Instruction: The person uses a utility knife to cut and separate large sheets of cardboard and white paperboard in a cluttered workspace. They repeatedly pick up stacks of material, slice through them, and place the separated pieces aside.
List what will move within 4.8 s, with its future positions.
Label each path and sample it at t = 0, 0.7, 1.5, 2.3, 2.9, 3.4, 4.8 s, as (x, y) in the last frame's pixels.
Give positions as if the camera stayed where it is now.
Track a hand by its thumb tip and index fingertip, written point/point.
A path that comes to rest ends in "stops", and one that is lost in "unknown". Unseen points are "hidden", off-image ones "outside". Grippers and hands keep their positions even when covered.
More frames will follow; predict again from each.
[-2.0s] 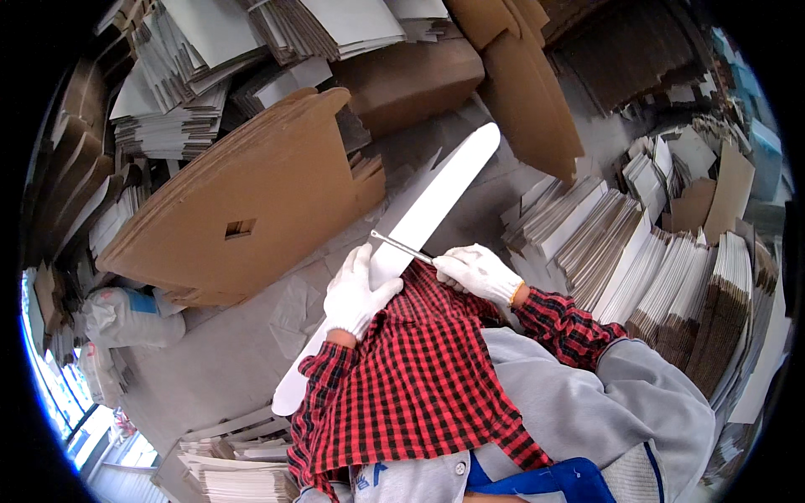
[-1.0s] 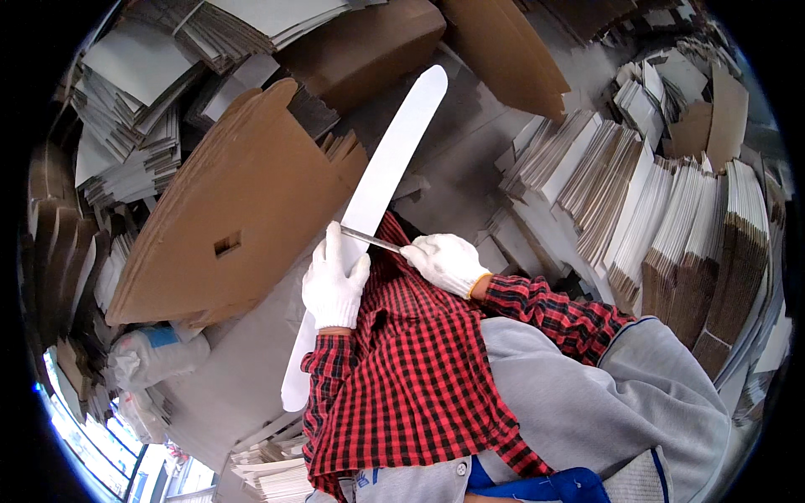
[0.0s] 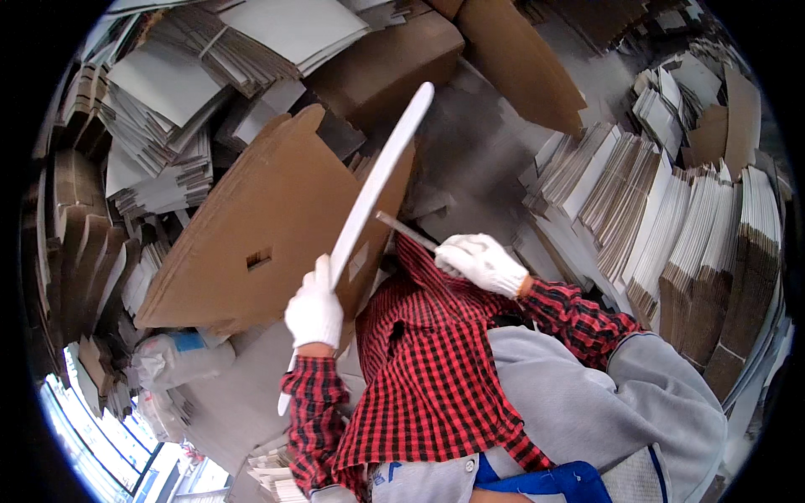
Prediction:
red tape measure: (430, 245) (469, 210) (545, 90) (561, 78) (547, 20) outside (480, 9)
die-cut cardboard sheet with rounded white flap: (358, 239) (270, 270) (365, 202) hidden hidden hidden hidden
large cardboard sheet with square-ended flap: hidden (476, 1) (476, 1) outside outside outside outside
left hand: (324, 290)/(320, 257) (205, 300)/(199, 291) (299, 103)/(280, 97) outside outside outside outside
right hand: (445, 252)/(443, 263) (479, 225)/(476, 232) (553, 91)/(547, 107) (562, 72)/(557, 88) (550, 15)/(548, 28) outside (489, 4)/(482, 23)

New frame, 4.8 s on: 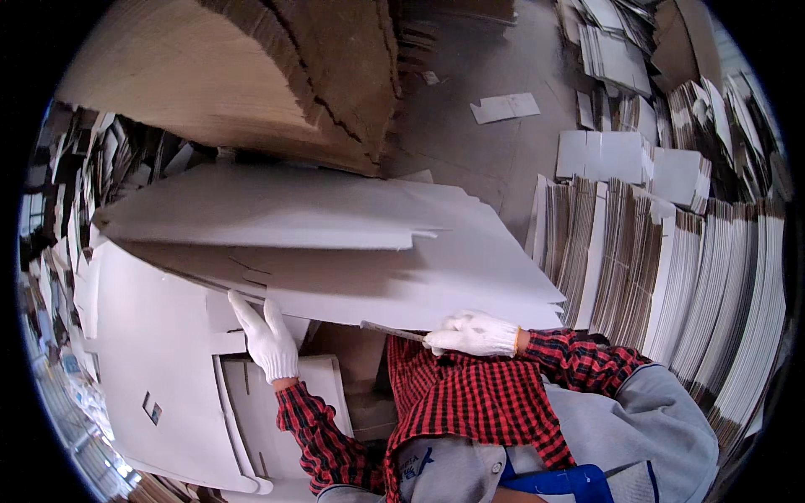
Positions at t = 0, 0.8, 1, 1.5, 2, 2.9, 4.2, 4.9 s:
red tape measure: (423, 338) (448, 173) (446, 177) (324, 96) (362, 186) (230, 151) (348, 195) (343, 146)
large cardboard sheet with square-ended flap: (352, 245) (352, 160) (349, 150) (290, 148) (265, 197) (238, 140) (254, 125) (254, 125)
die-cut cardboard sheet with square hole: (226, 270) (258, 242) (258, 238) (249, 238) (223, 242) (223, 242) (223, 242) (237, 244)
left hand: (265, 302)/(230, 293) (262, 289)/(224, 277) (266, 291)/(224, 285) (262, 282)/(217, 296) (298, 239)/(253, 225) (363, 143)/(325, 154) (271, 260)/(225, 273) (249, 259)/(233, 269)
right hand: (430, 340)/(438, 352) (458, 177)/(470, 171) (458, 172)/(474, 164) (343, 101)/(356, 100) (371, 186)/(379, 186) (233, 145)/(245, 132) (311, 174)/(327, 193) (314, 140)/(322, 151)

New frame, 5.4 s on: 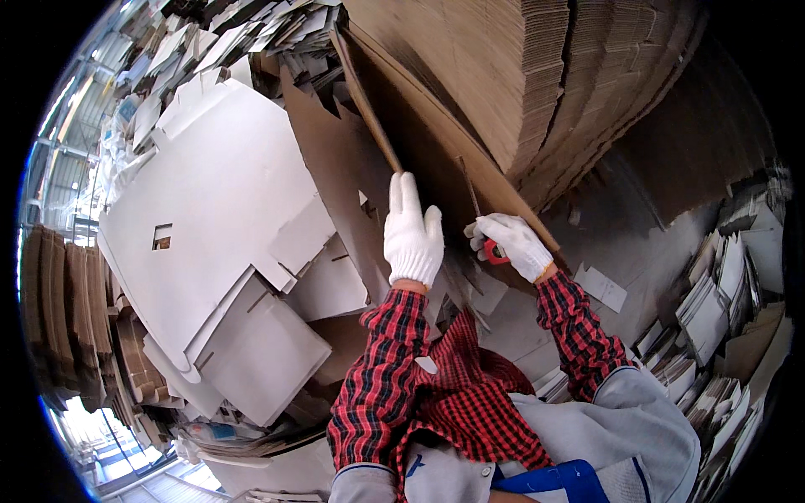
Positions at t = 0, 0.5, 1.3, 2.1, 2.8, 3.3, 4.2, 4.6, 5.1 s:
red tape measure: (493, 250) (493, 253) (449, 236) (401, 185) (408, 168) (379, 166) (366, 186) (372, 174) (385, 144)
die-cut cardboard sheet with square hole: (352, 201) (357, 225) (378, 213) (367, 219) (360, 217) (352, 211) (364, 200) (363, 181) (406, 167)
bunch of die-cut sheets with rounded flaps: hidden hidden hidden hidden hidden hidden (340, 192) (343, 204) (368, 206)
left hand: (430, 207)/(403, 175) (353, 234)/(308, 224) (369, 212)/(385, 210) (378, 234)/(360, 221) (371, 239)/(353, 226) (382, 222)/(365, 201) (373, 200)/(372, 202) (359, 209)/(355, 209) (368, 210)/(352, 211)
right hand: (482, 224)/(476, 239) (483, 226)/(476, 240) (420, 222)/(418, 236) (400, 189)/(418, 175) (392, 191)/(408, 181) (351, 147)/(359, 164) (369, 186)/(378, 176) (375, 172)/(382, 161) (390, 141)/(398, 137)

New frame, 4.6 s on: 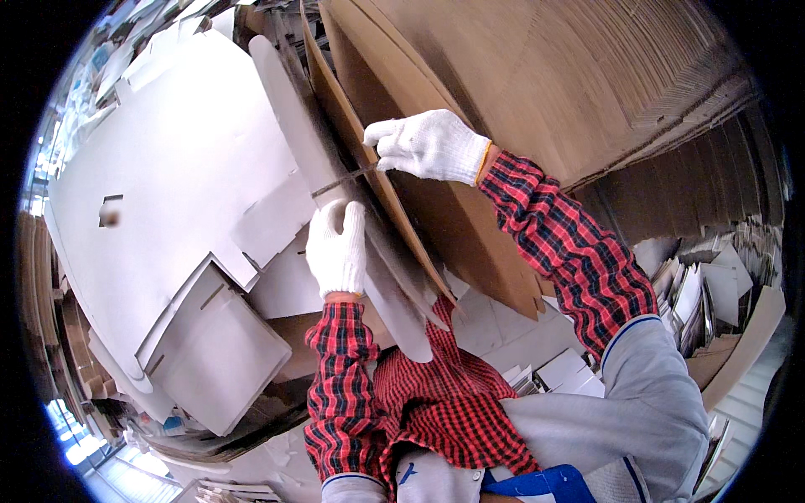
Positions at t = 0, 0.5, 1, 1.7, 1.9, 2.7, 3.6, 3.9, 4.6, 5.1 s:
red tape measure: (377, 166) (396, 132) (410, 128) (397, 165) (405, 145) (400, 137) (390, 144) (393, 142) (448, 211) (415, 247)
die-cut cardboard sheet with square hole: (375, 176) (427, 166) (438, 162) (399, 168) (399, 168) (399, 168) (399, 168) (399, 168) (399, 168) hidden
bunch of die-cut sheets with rounded flaps: (333, 195) (362, 201) (358, 194) (355, 186) (339, 191) (344, 185) (342, 185) (342, 185) (332, 187) (346, 203)
left hand: (354, 205)/(346, 202) (362, 206)/(341, 204) (358, 197)/(358, 191) (366, 197)/(373, 190) (353, 209)/(361, 204) (362, 210)/(362, 197) (362, 215)/(330, 184) (362, 214)/(330, 185) (349, 221)/(302, 182) (356, 196)/(359, 179)
right hand: (383, 165)/(393, 152) (403, 129)/(412, 126) (411, 127)/(423, 124) (360, 164)/(388, 162) (400, 150)/(423, 144) (382, 152)/(404, 142) (384, 155)/(398, 149) (384, 155)/(397, 149) (448, 165)/(441, 172) (397, 210)/(388, 221)

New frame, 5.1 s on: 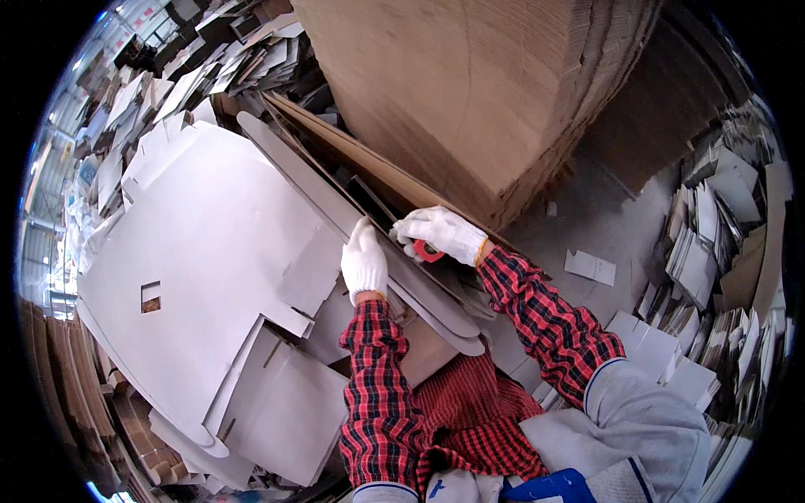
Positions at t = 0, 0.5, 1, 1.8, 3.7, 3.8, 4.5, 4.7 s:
red tape measure: (426, 249) (439, 218) (434, 215) (442, 199) (415, 167) (415, 167) (411, 158) (412, 159)
bunch of die-cut sheets with rounded flaps: (365, 239) (374, 231) (375, 234) (384, 200) (369, 215) stops
left hand: (371, 231)/(369, 220) (369, 213)/(363, 216) (364, 233)/(353, 234) (368, 175)/(371, 178) (377, 214)/(353, 213) (377, 213)/(352, 212) stops
right hand: (404, 225)/(401, 238) (416, 194)/(414, 209) (415, 215)/(408, 212) (417, 182)/(418, 195) (400, 190)/(414, 181) (399, 190)/(414, 181) (397, 186)/(410, 174) (398, 185)/(411, 175)

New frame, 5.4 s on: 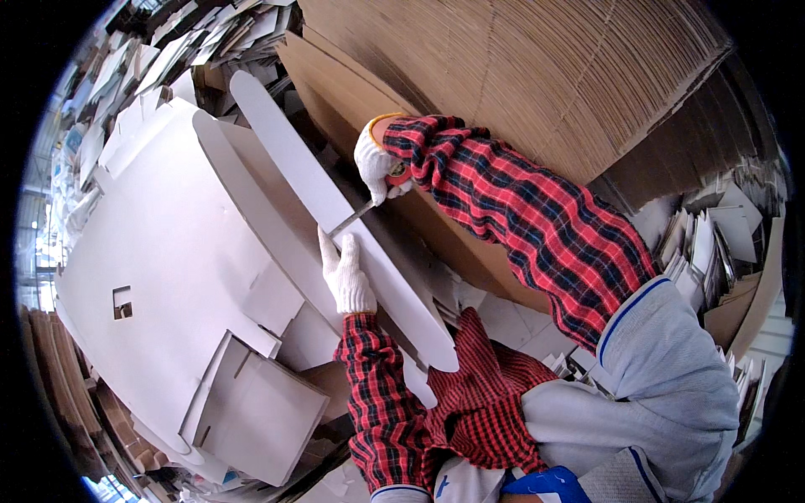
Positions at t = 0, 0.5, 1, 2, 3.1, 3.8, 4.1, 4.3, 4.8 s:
red tape measure: (398, 174) (395, 174) (398, 172) (388, 216) (405, 205) (400, 226) (398, 234) (401, 223) (404, 241)
bunch of die-cut sheets with rounded flaps: (342, 233) (340, 235) (340, 233) (331, 252) (381, 336) (411, 458) (420, 486) outside outside
left hand: (351, 236)/(324, 227) (348, 235)/(316, 227) (350, 234)/(322, 227) (328, 291)/(282, 290) (392, 393)/(375, 385) outside outside outside outside
right hand: (377, 208)/(393, 198) (378, 208)/(395, 197) (380, 207)/(397, 195) (356, 186)/(363, 207) (374, 177)/(381, 197) (364, 215)/(377, 225) (358, 224)/(370, 233) (363, 217)/(370, 222) (364, 233)/(376, 240)

